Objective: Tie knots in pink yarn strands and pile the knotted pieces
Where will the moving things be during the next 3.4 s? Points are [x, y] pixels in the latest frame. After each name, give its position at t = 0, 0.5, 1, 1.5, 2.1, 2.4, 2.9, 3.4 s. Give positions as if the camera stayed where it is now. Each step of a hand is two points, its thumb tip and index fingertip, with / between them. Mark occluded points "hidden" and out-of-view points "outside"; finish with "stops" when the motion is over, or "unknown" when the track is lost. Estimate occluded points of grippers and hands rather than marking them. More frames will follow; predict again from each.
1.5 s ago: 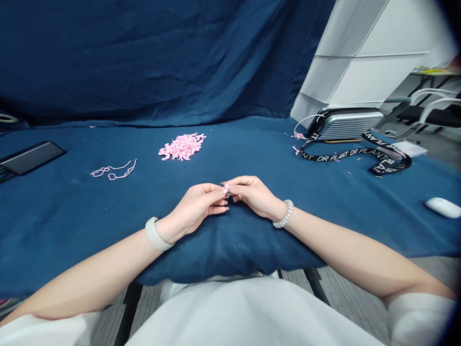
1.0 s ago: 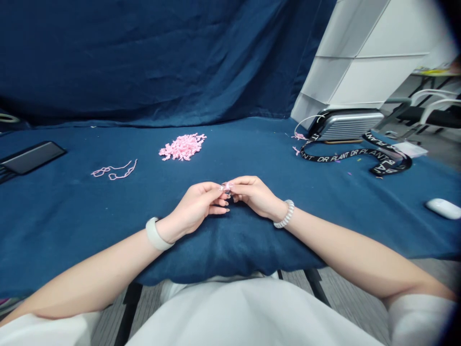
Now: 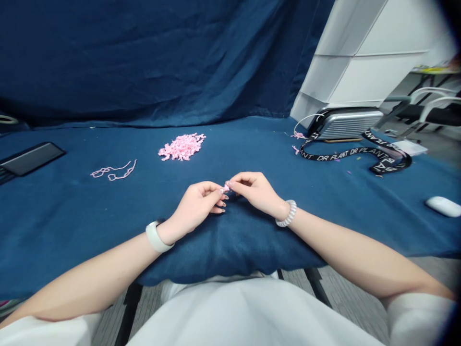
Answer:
small knotted pink yarn piece: [225, 188] [226, 186] [223, 189] [222, 187] [224, 191] [224, 188] [222, 187] [164, 149]
left hand: [228, 190]/[226, 194] [224, 186]/[225, 190] [228, 188]/[225, 195] [220, 181]/[224, 191] [226, 189]/[223, 198] [224, 185]/[223, 193] [221, 184]/[219, 191] [169, 155]/[170, 158]
right hand: [227, 184]/[228, 190] [230, 180]/[231, 188] [227, 185]/[228, 192] [227, 184]/[229, 191] [224, 184]/[231, 197] [226, 183]/[230, 195] [226, 185]/[228, 188] [221, 190]/[221, 178]

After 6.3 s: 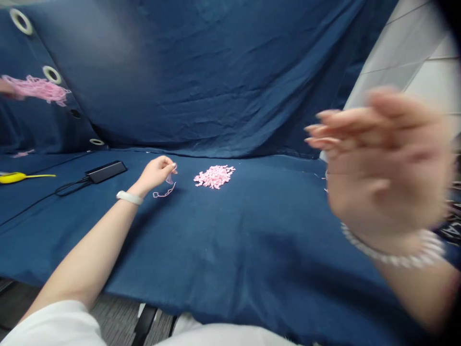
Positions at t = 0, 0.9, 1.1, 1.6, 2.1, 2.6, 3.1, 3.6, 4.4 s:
pink yarn strand: [170, 179] [266, 210] [260, 212] [249, 225] [254, 226] [255, 220] [260, 218] [261, 220] [258, 224]
left hand: [178, 166]/[175, 169] [241, 216]/[241, 223] [236, 201]/[233, 213] [216, 186]/[218, 195] [228, 202]/[230, 195] [225, 196]/[226, 191] [228, 202]/[230, 197] [230, 202]/[229, 204] [255, 204]/[254, 205]
right hand: [393, 156]/[379, 109] [297, 193]/[301, 209] [315, 195]/[325, 219] [275, 215]/[269, 222] [279, 211]/[275, 203] [285, 206]/[280, 197] [294, 198]/[293, 193] [297, 194]/[300, 202] [263, 193]/[261, 206]

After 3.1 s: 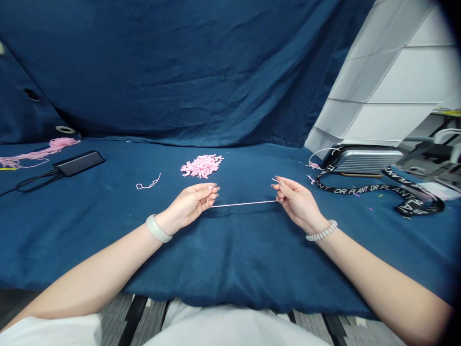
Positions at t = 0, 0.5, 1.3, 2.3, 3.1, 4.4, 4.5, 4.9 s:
pink yarn strand: [245, 204] [246, 206] [241, 211] [239, 210] stops
left hand: [213, 191]/[216, 185] [216, 191]/[215, 193] [241, 191]/[240, 192] [240, 191]/[240, 190] stops
right hand: [278, 184]/[277, 178] [280, 180]/[283, 187] [249, 180]/[247, 193] [239, 188]/[240, 192] [240, 187]/[243, 194] stops

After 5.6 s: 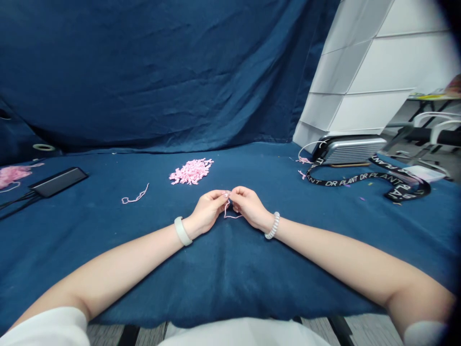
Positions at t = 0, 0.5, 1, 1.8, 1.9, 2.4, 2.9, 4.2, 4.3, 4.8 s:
pink yarn strand: [227, 216] [226, 216] [225, 215] [222, 195] [221, 195] [222, 207] [230, 212] [234, 201] [235, 201] [239, 205]
left hand: [230, 195]/[230, 195] [229, 194]/[227, 197] [229, 195]/[227, 194] [219, 182]/[217, 186] [218, 181]/[215, 185] [221, 186]/[219, 187] [230, 195]/[225, 198] [234, 200]/[232, 202] [237, 203]/[234, 205] [243, 211]/[238, 214]
right hand: [227, 194]/[232, 199] [231, 187]/[232, 196] [222, 197]/[228, 208] [221, 202]/[224, 214] [222, 203]/[225, 215] [223, 209]/[227, 219] [234, 206]/[242, 214] [234, 191]/[234, 187] [234, 191]/[234, 187] [234, 181]/[232, 188]

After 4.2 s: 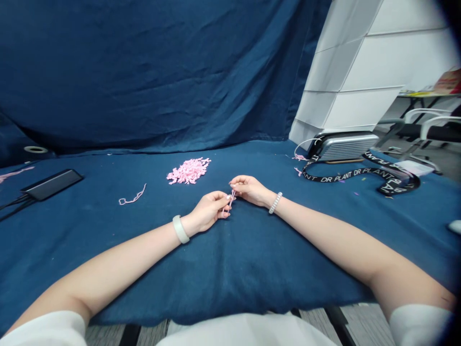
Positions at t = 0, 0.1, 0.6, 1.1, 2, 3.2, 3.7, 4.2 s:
left hand: [232, 198]/[230, 200] [235, 201]/[231, 203] [240, 209]/[236, 212] [236, 204]/[233, 207] [235, 199]/[231, 204] [236, 200]/[233, 204] [234, 200]/[230, 203] [230, 196]/[228, 200]
right hand: [232, 189]/[232, 185] [231, 189]/[232, 186] [232, 179]/[230, 187] [228, 192]/[232, 199] [230, 191]/[227, 189] [229, 192]/[232, 195] [227, 195]/[226, 196] [225, 195]/[229, 204]

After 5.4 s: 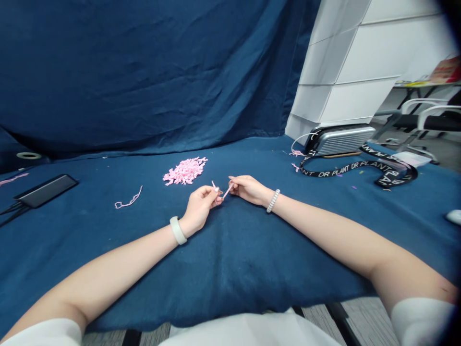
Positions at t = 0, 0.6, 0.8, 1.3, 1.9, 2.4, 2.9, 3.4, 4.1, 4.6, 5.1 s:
pink yarn strand: [225, 194] [231, 191] [225, 190] [223, 193] [231, 192] [231, 192] [235, 191] [230, 191] [229, 189] stops
left hand: [220, 190]/[219, 193] [232, 205]/[233, 209] [226, 199]/[226, 204] [224, 197]/[225, 200] [226, 200]/[227, 203] [231, 207]/[230, 210] [236, 216]/[237, 218] [236, 216]/[237, 219] [233, 211]/[237, 215] [228, 203]/[230, 207] [227, 201]/[228, 205]
right hand: [229, 179]/[236, 186] [231, 176]/[233, 181] [229, 181]/[230, 185] [225, 203]/[230, 206] [228, 187]/[231, 190] [234, 185]/[237, 186] [235, 175]/[239, 181] [234, 175]/[225, 178] [228, 188]/[223, 180] [228, 182]/[223, 178] [226, 185]/[219, 183]

